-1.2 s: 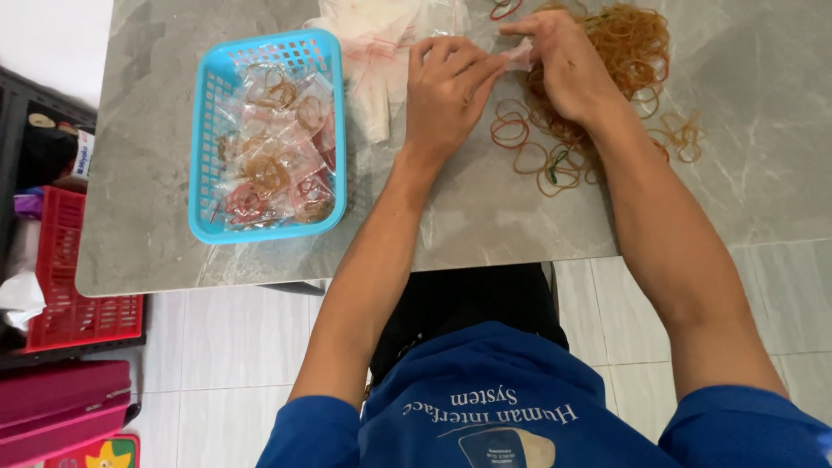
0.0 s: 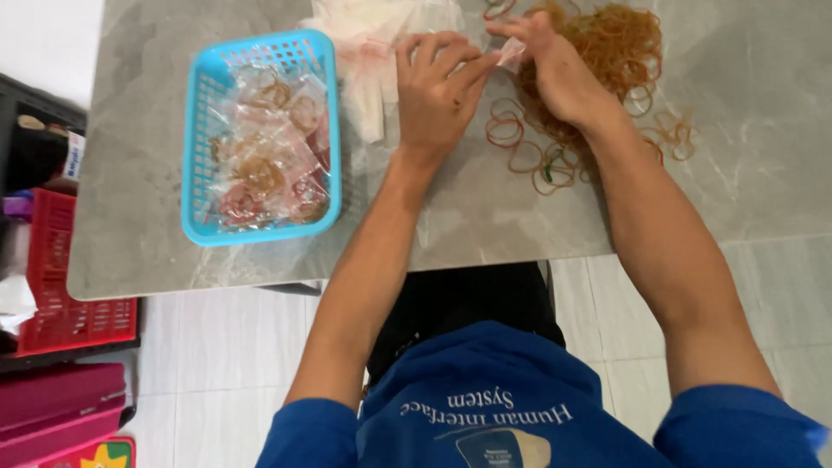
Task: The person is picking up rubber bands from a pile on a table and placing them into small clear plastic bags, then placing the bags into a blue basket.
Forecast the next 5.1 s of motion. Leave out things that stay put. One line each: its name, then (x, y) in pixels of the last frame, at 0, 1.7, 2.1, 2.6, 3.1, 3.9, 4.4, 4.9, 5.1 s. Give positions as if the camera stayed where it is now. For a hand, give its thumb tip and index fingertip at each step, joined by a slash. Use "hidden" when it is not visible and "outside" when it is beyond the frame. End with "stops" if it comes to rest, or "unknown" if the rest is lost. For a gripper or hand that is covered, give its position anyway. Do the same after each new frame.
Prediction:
small clear plastic zip bag: (508, 55) (485, 64) (488, 64) (488, 70) (469, 76) (471, 74) (479, 61) (469, 78) (475, 80)
left hand: (493, 58)/(499, 57) (501, 79)/(481, 46) (503, 79)/(482, 46) (502, 83)/(487, 47) (485, 78)/(483, 45) (487, 68)/(491, 49) (497, 67)/(488, 32) (488, 75)/(490, 39) (493, 77)/(498, 47)
right hand: (542, 17)/(485, 28) (684, 28)/(673, 10) (652, 1)/outside (521, 41)/(537, 35) (475, 81)/(473, 76) (478, 69)/(475, 41) (514, 34)/(506, 10) (489, 75)/(479, 80) (486, 73)/(512, 102)

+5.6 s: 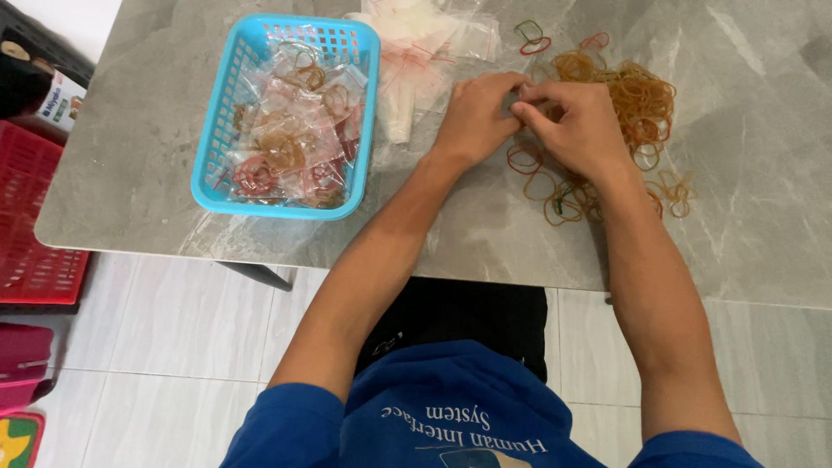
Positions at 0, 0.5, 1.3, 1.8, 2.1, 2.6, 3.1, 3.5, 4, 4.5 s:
left hand: (523, 113)/(532, 92) (526, 115)/(536, 80) (534, 113)/(529, 99) (536, 99)/(519, 87) (527, 102)/(519, 84) (528, 101)/(519, 83) (525, 110)/(520, 93) (519, 106)/(522, 100) (520, 116)/(528, 99) (514, 120)/(531, 93)
right hand: (515, 106)/(519, 99) (519, 109)/(544, 131) (522, 108)/(527, 112) (625, 59)/(627, 63) (646, 95)/(635, 88) (620, 68)/(631, 65) (527, 92)/(526, 93) (531, 104)/(517, 102) (530, 113)/(542, 131) (520, 121)/(522, 124)

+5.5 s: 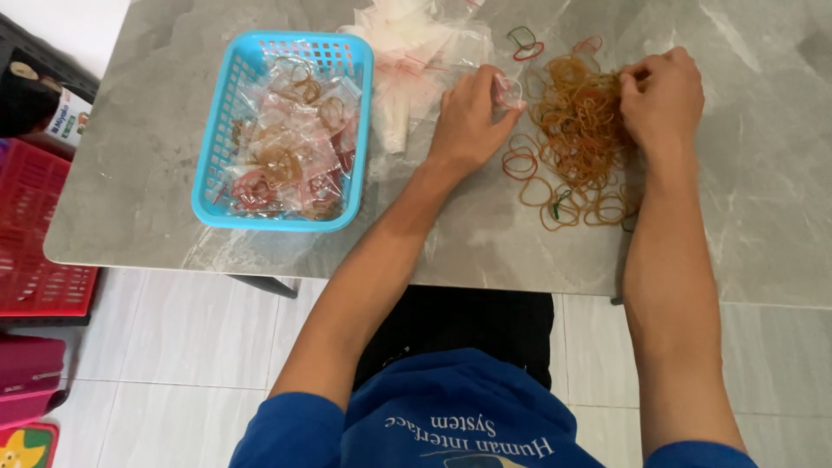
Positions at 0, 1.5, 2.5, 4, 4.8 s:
left hand: (521, 107)/(504, 93) (508, 114)/(516, 105) (520, 99)/(509, 102) (505, 110)/(507, 104) (505, 105)/(513, 79)
right hand: (629, 71)/(632, 76) (500, 114)/(523, 133) (534, 79)/(549, 105) (500, 111)/(504, 109) (498, 111)/(498, 110)

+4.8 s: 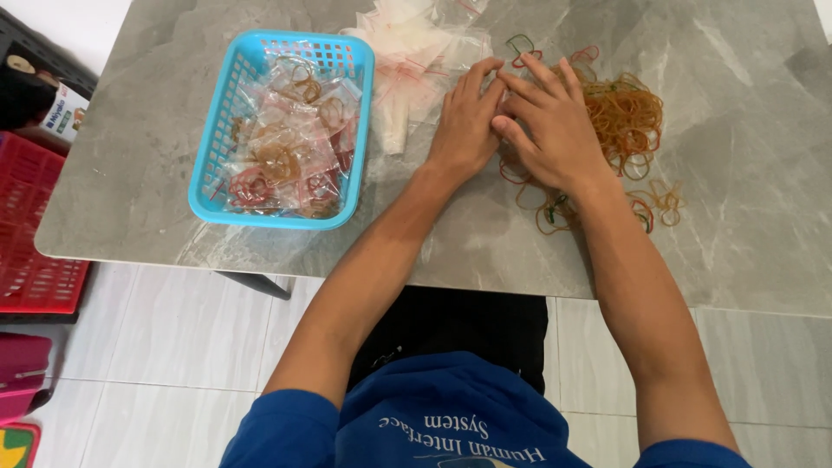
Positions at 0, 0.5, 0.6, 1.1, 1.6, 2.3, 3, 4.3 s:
small clear plastic zip bag: (499, 99) (502, 100) (502, 100) (509, 95) (509, 96) (509, 105) (510, 103) (521, 98)
left hand: (503, 111)/(511, 86) (504, 112)/(509, 101) (504, 108)/(507, 106) (518, 97)/(503, 102) (518, 101)/(501, 106) (515, 109)/(507, 108) (512, 119)/(509, 114) (520, 119)/(511, 114)
right hand: (496, 117)/(496, 117) (497, 118)/(498, 115) (497, 118)/(499, 116) (584, 69)/(587, 72) (622, 88)/(628, 92) (513, 107)/(510, 105) (508, 112)/(511, 126) (519, 103)/(523, 81)

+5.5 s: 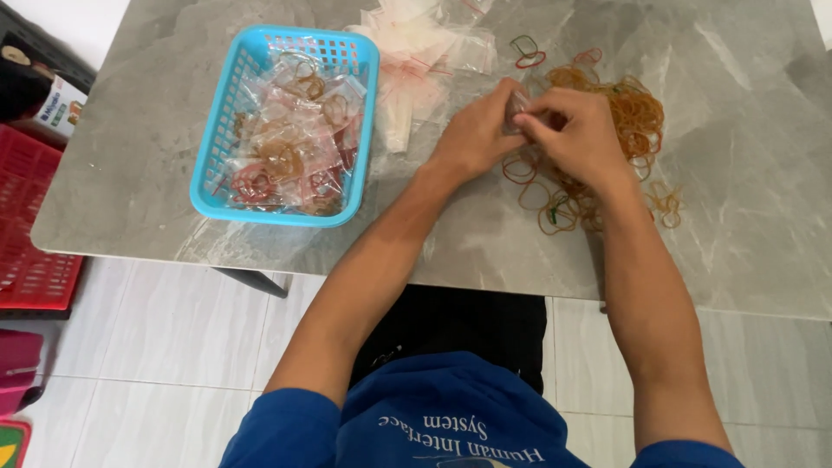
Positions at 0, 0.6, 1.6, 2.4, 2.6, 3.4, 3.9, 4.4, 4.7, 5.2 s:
small clear plastic zip bag: (516, 112) (527, 105) (536, 114) (500, 86) (497, 88) (506, 91) (521, 104) (517, 97) (530, 108) (531, 127)
left hand: (534, 137)/(520, 108) (522, 93)/(519, 100) (527, 107)/(527, 109) (510, 104)/(500, 73) (500, 103)/(493, 70) (507, 108)/(504, 78) (521, 113)/(524, 92) (526, 113)/(523, 84) (527, 125)/(519, 119) (522, 145)/(537, 117)
right hand: (517, 118)/(519, 114) (542, 91)/(558, 86) (563, 68)/(560, 84) (538, 115)/(541, 113) (511, 144)/(529, 141) (541, 106)/(544, 109) (533, 92)/(542, 118) (519, 110)/(525, 110) (520, 109)/(546, 140) (512, 134)/(541, 168)

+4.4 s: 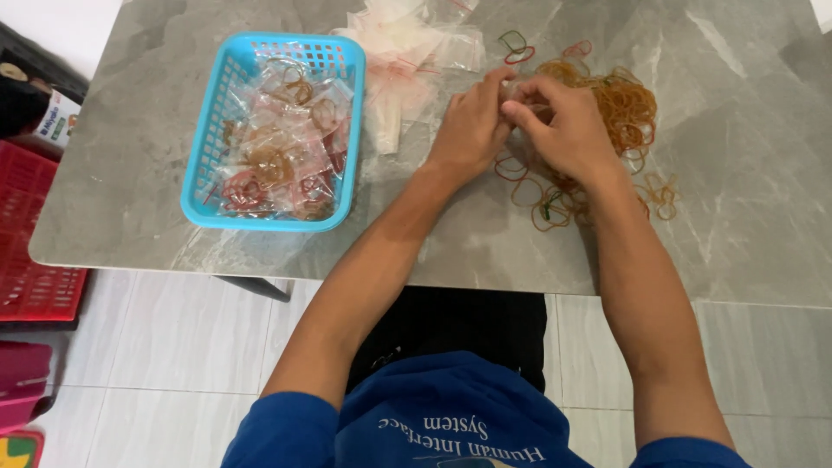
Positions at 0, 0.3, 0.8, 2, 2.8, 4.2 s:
small clear plastic zip bag: (508, 94) (522, 104) (524, 123) (516, 102) (520, 102) (534, 93)
left hand: (518, 110)/(515, 80) (521, 122)/(512, 115) (517, 142)/(531, 113) (523, 110)/(521, 99) (519, 116)/(518, 104) (530, 96)/(516, 116)
right hand: (510, 106)/(516, 106) (512, 106)/(539, 136) (505, 132)/(535, 164) (527, 93)/(531, 94) (525, 95)/(529, 115) (541, 67)/(536, 74)

